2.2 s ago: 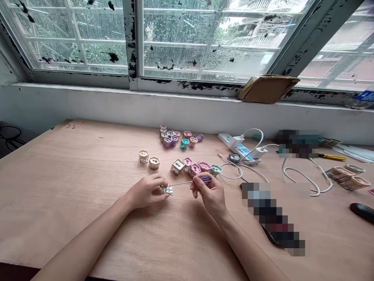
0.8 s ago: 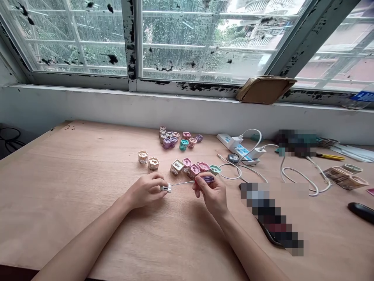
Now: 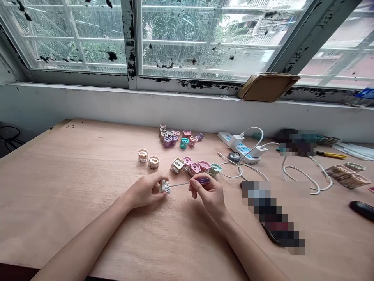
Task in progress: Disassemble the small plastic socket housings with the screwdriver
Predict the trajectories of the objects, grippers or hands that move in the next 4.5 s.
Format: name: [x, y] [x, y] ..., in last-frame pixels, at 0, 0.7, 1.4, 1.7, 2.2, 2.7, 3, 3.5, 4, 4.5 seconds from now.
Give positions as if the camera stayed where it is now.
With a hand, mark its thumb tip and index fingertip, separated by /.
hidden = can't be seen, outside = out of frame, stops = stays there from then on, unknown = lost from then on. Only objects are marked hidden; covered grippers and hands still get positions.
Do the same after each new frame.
left hand: [163, 192]/[168, 182] [166, 192]/[170, 188] [165, 192]/[169, 190] [165, 191]/[168, 188] [165, 192]/[168, 188] [165, 191]/[168, 190] [165, 192]/[169, 186] stops

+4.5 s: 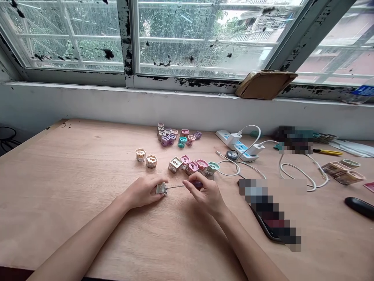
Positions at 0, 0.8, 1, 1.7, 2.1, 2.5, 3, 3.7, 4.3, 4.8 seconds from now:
right hand: [184, 181]/[191, 186] [186, 185]/[189, 189] [186, 185]/[189, 187] [187, 187]/[190, 190] [188, 187]/[190, 189] [187, 186]/[193, 190] [185, 184]/[192, 190] [183, 183]/[188, 187] [189, 175]/[195, 184] [188, 177]/[194, 186]

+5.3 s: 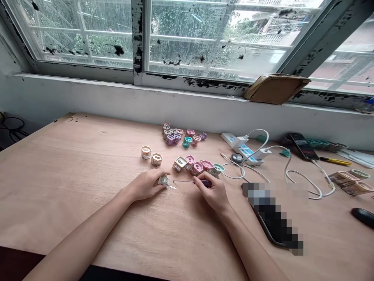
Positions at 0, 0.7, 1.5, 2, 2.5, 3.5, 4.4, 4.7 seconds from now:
left hand: [164, 186]/[170, 175] [164, 186]/[170, 175] [164, 185]/[172, 187] [163, 185]/[171, 189] [165, 186]/[174, 187] [165, 187]/[175, 173] [167, 187]/[169, 187] [167, 189]/[169, 188]

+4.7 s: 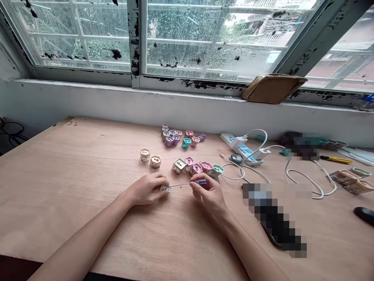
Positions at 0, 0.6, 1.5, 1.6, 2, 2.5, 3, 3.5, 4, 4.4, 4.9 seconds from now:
purple-handled screwdriver: [192, 183] [192, 182] [201, 183] [201, 181] [202, 182] [198, 183] stops
right hand: [190, 181]/[192, 182] [191, 180]/[191, 182] [199, 175]/[200, 181] [201, 174]/[202, 179] [201, 174]/[203, 181] [197, 177]/[200, 184] [195, 177]/[198, 183] stops

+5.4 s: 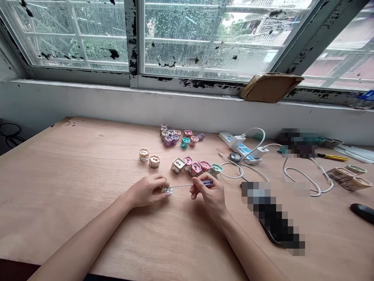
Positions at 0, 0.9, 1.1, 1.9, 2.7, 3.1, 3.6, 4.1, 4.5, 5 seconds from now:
purple-handled screwdriver: [196, 184] [193, 185] [191, 187] [194, 186] [186, 212] [190, 236] [186, 233] [181, 196] [176, 186] [176, 180]
gray-green plastic socket housing: [167, 190] [165, 191] [165, 190] [165, 190] [166, 174] [210, 174] [216, 182] stops
beige plastic socket housing: [144, 155] [144, 155] [144, 155] [144, 155] [144, 155] [144, 155] [144, 155] [144, 156] [145, 158] [143, 172]
left hand: [169, 193]/[168, 192] [169, 196]/[169, 193] [166, 197]/[170, 187] [166, 196]/[169, 185] [166, 177]/[168, 168] [210, 179]/[219, 171] [219, 186]/[215, 180] [143, 159]/[149, 150] [141, 160]/[146, 156] [146, 176]/[143, 175]
right hand: [192, 176]/[197, 184] [189, 178]/[195, 186] [187, 180]/[193, 187] [191, 176]/[197, 186] [176, 200]/[187, 204] [178, 230]/[186, 225] [174, 223]/[181, 220] [178, 186]/[182, 192] [174, 184]/[176, 184] [176, 180]/[174, 179]

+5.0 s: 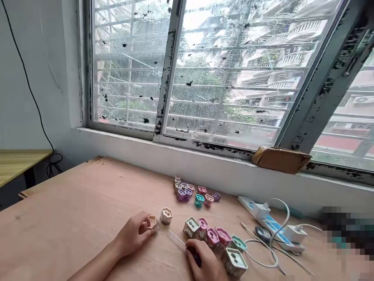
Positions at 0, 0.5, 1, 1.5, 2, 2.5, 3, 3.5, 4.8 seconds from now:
beige plastic socket housing: [152, 225] [173, 241] [173, 244] [174, 248] [174, 249] [172, 245] [173, 243] [160, 232] [160, 228]
clear plastic insert: hidden hidden hidden hidden hidden hidden hidden [183, 254] [178, 262]
left hand: [155, 231]/[151, 228] [175, 251]/[180, 232] [174, 247]/[173, 233] [175, 252]/[175, 235] [177, 253]/[176, 237] [174, 249]/[175, 235] [174, 251]/[176, 236] [169, 237]/[170, 227] [168, 231]/[169, 225]
right hand: [188, 247]/[185, 245] [182, 259]/[181, 243] [198, 272]/[195, 260] outside outside [171, 260]/[173, 235] [181, 255]/[179, 239] [185, 259]/[183, 245] [196, 247]/[194, 232]

